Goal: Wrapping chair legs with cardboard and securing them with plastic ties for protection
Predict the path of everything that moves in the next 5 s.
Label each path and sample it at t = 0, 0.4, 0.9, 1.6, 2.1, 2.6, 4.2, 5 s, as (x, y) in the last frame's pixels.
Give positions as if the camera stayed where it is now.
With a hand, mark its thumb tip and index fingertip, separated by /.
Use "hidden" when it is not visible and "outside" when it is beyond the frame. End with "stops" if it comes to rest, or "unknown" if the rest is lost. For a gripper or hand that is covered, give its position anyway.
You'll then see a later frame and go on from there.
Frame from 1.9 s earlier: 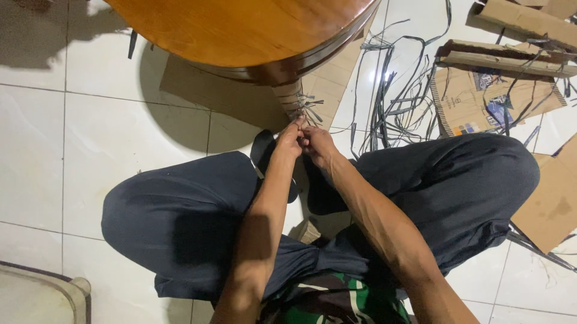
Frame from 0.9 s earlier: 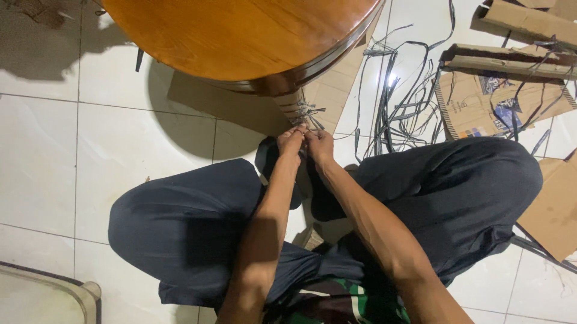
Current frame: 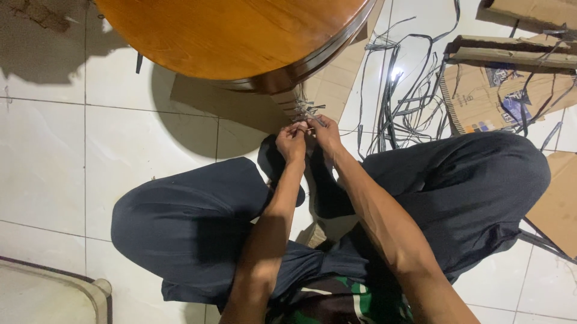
gray plastic tie: (306, 125) (304, 126) (308, 124) (307, 87) (305, 87) (320, 104) stops
left hand: (303, 123)/(299, 124) (305, 129)/(302, 127) (293, 128)/(289, 130) (296, 79)/(257, 84) (287, 64)/(275, 76) (291, 79)/(273, 78) (399, 144)/(402, 139) (347, 158)/(353, 155)
right hand: (309, 119)/(306, 121) (306, 122)/(306, 125) (324, 114)/(321, 116) (319, 110)/(321, 107) (314, 113)/(315, 109) (507, 212)/(497, 185) outside (467, 90)/(477, 86)

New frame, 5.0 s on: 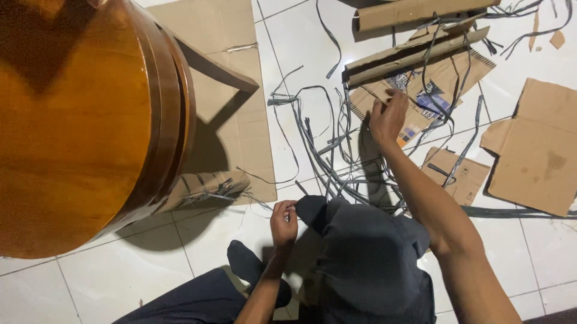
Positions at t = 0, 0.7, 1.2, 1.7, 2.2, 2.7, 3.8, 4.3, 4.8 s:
gray plastic tie: (374, 95) (383, 88) (325, 143) (254, 184) (279, 180) (282, 187) (328, 48) (247, 158) (254, 173)
left hand: (294, 206)/(298, 201) (293, 193)/(298, 186) (297, 174)/(302, 156) (226, 178)/(233, 174) (241, 179)/(250, 181) (270, 184)/(251, 156) (229, 165)/(235, 168) (222, 170)/(222, 167) (241, 184)/(243, 191)
right hand: (375, 100)/(381, 94) (394, 71)/(394, 73) (351, 119)/(340, 118) (269, 189)/(271, 178) (282, 179)/(290, 176) (290, 176)/(292, 170) (333, 40)/(335, 41) (240, 152)/(243, 152) (265, 163)/(269, 163)

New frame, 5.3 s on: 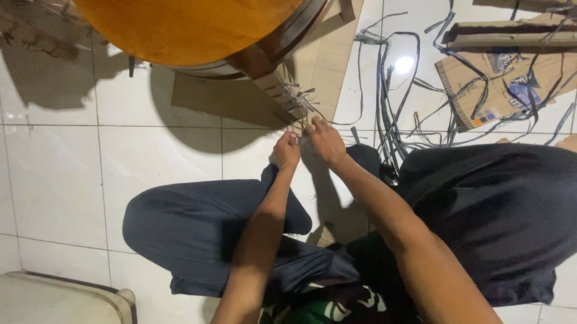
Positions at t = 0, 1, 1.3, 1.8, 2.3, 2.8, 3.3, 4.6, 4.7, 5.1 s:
gray plastic tie: (302, 126) (293, 138) (297, 143) (294, 144) (289, 142) (289, 141) (295, 128) (305, 144) (300, 151) (295, 146)
left hand: (292, 135)/(297, 136) (294, 155)/(298, 153) (303, 159)/(305, 154) (298, 155)/(303, 156) (291, 148)/(269, 132) (279, 144)/(279, 143) (273, 147)/(274, 143) (240, 127)/(240, 125) (250, 127)/(251, 128) (264, 138)/(265, 146)
right hand: (313, 132)/(312, 130) (300, 137)/(298, 133) (302, 135)/(301, 133) (296, 146)/(293, 137) (297, 141)/(295, 139) (298, 140)/(295, 138) (315, 124)/(309, 128) (333, 129)/(330, 130) (320, 123)/(319, 126) (301, 125)/(298, 129)

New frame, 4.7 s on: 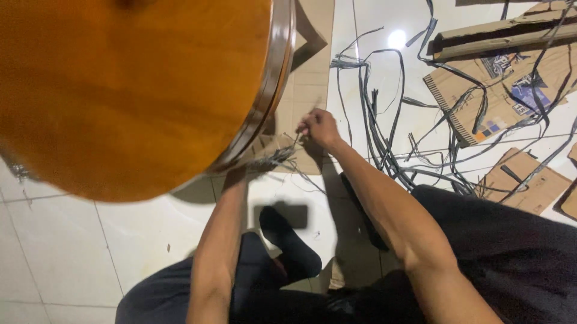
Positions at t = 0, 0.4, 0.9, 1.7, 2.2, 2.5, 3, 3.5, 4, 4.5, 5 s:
gray plastic tie: (290, 148) (285, 143) (278, 136) (275, 155) (285, 141) (288, 137) (284, 138) (280, 137) (283, 128) stops
left hand: (235, 131)/(237, 130) (252, 139)/(255, 147) (283, 116)/(288, 113) (281, 166)/(277, 173) (288, 142)/(277, 152) (286, 143)/(277, 152) (276, 140)/(271, 149) (274, 138)/(272, 146) (273, 143)/(273, 151) (271, 134)/(273, 142) (260, 132)/(264, 139)
right hand: (304, 118)/(303, 120) (284, 122)/(283, 127) (280, 137)/(277, 139) (291, 129)/(281, 134) (296, 138)/(285, 141) (296, 139)/(286, 142) (287, 143)/(281, 150) (286, 143)/(281, 152) (287, 137)/(287, 144) (286, 134)/(287, 139) (285, 129)/(283, 140)

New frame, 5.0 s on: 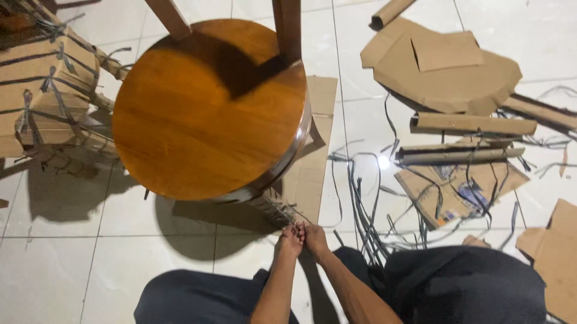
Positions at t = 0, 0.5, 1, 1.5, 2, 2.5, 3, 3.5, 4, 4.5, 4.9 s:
gray plastic tie: (298, 222) (293, 229) (293, 232) (294, 231) (298, 228) (294, 230) (293, 231) (292, 232) (297, 225) stops
left hand: (281, 224)/(283, 231) (281, 232)/(284, 239) (284, 233)/(285, 240) (286, 234)/(289, 238) (291, 231)/(290, 234) (290, 231)/(286, 234) (292, 232)/(289, 235) (293, 239)/(288, 236) (296, 228)/(291, 227) (297, 230)/(295, 230) (295, 231)/(293, 233)
right hand: (303, 225)/(299, 234) (303, 222)/(297, 229) (308, 226)/(301, 229) (310, 229)/(303, 229) (311, 227)/(314, 224) (307, 228)/(304, 228) (305, 224)/(302, 224) (305, 222)/(302, 223) (303, 223)/(301, 226) (306, 219)/(303, 222) (310, 215)/(310, 214)

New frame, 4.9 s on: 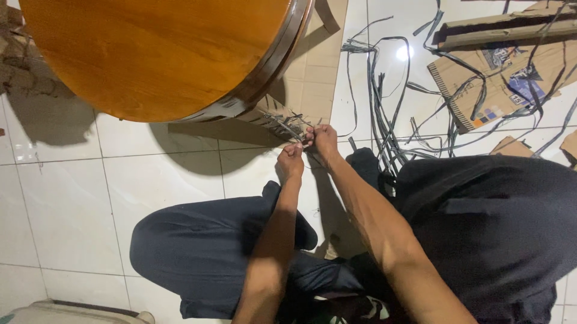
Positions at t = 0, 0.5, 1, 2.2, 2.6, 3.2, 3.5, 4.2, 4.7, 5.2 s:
left hand: (299, 146)/(298, 147) (297, 152)/(295, 157) (296, 160)/(298, 160) (294, 161)/(293, 163) (295, 158)/(293, 161) (301, 162)/(301, 164) (297, 137)/(295, 142) (297, 143)/(296, 149) (295, 150)/(299, 152) (301, 140)/(297, 141)
right hand: (316, 127)/(315, 126) (319, 110)/(319, 111) (321, 106)/(320, 108) (308, 133)/(307, 142) (308, 128)/(308, 133) (299, 140)/(299, 147) (301, 133)/(305, 135) (306, 136)/(304, 143) (309, 126)/(307, 136) (310, 143)/(308, 150)

